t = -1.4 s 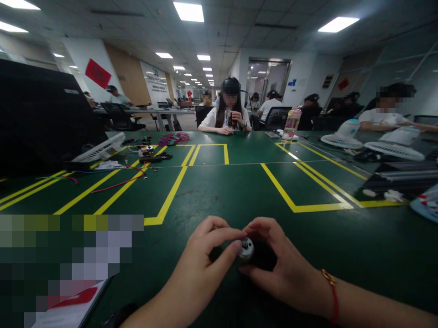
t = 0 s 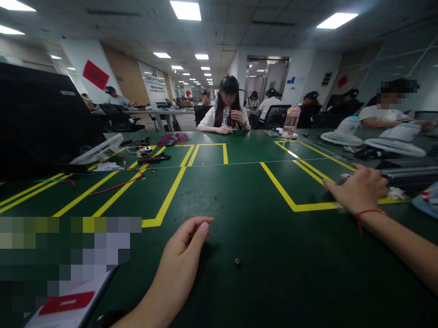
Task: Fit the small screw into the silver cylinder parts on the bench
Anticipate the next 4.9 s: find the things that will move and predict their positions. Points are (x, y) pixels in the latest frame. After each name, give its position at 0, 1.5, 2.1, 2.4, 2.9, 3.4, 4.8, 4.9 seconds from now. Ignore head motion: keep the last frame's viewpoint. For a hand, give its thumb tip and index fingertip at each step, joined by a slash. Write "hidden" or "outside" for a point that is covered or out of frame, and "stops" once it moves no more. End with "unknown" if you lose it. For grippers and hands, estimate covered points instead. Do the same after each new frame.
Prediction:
silver metal cylinder: (343, 180) (342, 183) (346, 182) (274, 198) (244, 248) (251, 258) (242, 256) (249, 254)
small dark screw: (237, 261) hidden hidden hidden (245, 245) hidden (237, 239) (234, 242)
left hand: (208, 223)/(213, 221) (210, 225)/(216, 228) (209, 225)/(217, 228) (210, 224)/(217, 229) (227, 247)/(237, 229) (239, 283)/(246, 237) (233, 239)/(239, 244) (232, 243)/(237, 245)
right hand: (322, 179)/(342, 168) (347, 174)/(350, 174) (335, 183)/(350, 176) (281, 210)/(282, 192) (252, 275)/(243, 237) (259, 240)/(251, 241) (249, 280)/(242, 243) (255, 274)/(245, 242)

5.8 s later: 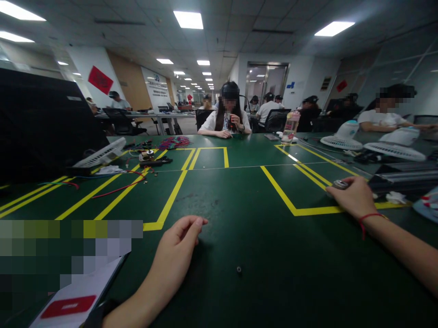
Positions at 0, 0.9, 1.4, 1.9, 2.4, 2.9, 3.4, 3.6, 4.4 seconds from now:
silver metal cylinder: (339, 187) (338, 191) (336, 190) (336, 190) (312, 187) (244, 257) (245, 258) (256, 256) (348, 185)
small dark screw: (239, 269) hidden hidden hidden hidden (244, 252) (245, 246) (243, 250) (237, 266)
left hand: (202, 220)/(207, 222) (208, 221)/(212, 229) (209, 222)/(213, 228) (210, 223)/(214, 229) (210, 224)/(214, 230) (214, 228)/(220, 229) (239, 246)/(246, 245) (234, 258)/(241, 255) (214, 230)/(217, 224)
right hand: (326, 186)/(339, 183) (340, 173)/(343, 174) (339, 179)/(342, 181) (340, 180)/(342, 182) (305, 192)/(312, 180) (247, 289)/(239, 242) (251, 279)/(240, 250) (260, 272)/(249, 251) (334, 183)/(343, 176)

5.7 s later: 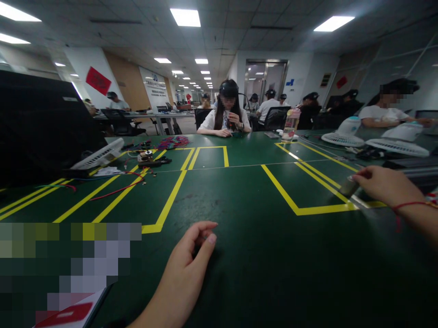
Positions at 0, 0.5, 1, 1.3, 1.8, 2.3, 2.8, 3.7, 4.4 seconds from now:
silver metal cylinder: (349, 187) (350, 187) (349, 187) (350, 187) (334, 177) (246, 258) (247, 257) (251, 264) (243, 261)
left hand: (214, 233)/(217, 225) (215, 232)/(217, 226) (215, 234)/(218, 228) (215, 235)/(218, 229) (216, 235)/(219, 230) (220, 259)/(225, 233) (237, 283)/(249, 247) (244, 290)/(250, 254) (234, 284)/(240, 240)
right hand: (352, 176)/(358, 178) (355, 174)/(359, 177) (354, 177)/(358, 177) (354, 176)/(357, 178) (327, 180)/(336, 170) (256, 284)/(243, 254) (252, 281)/(246, 244) (258, 250)/(254, 243) (256, 289)/(239, 241)

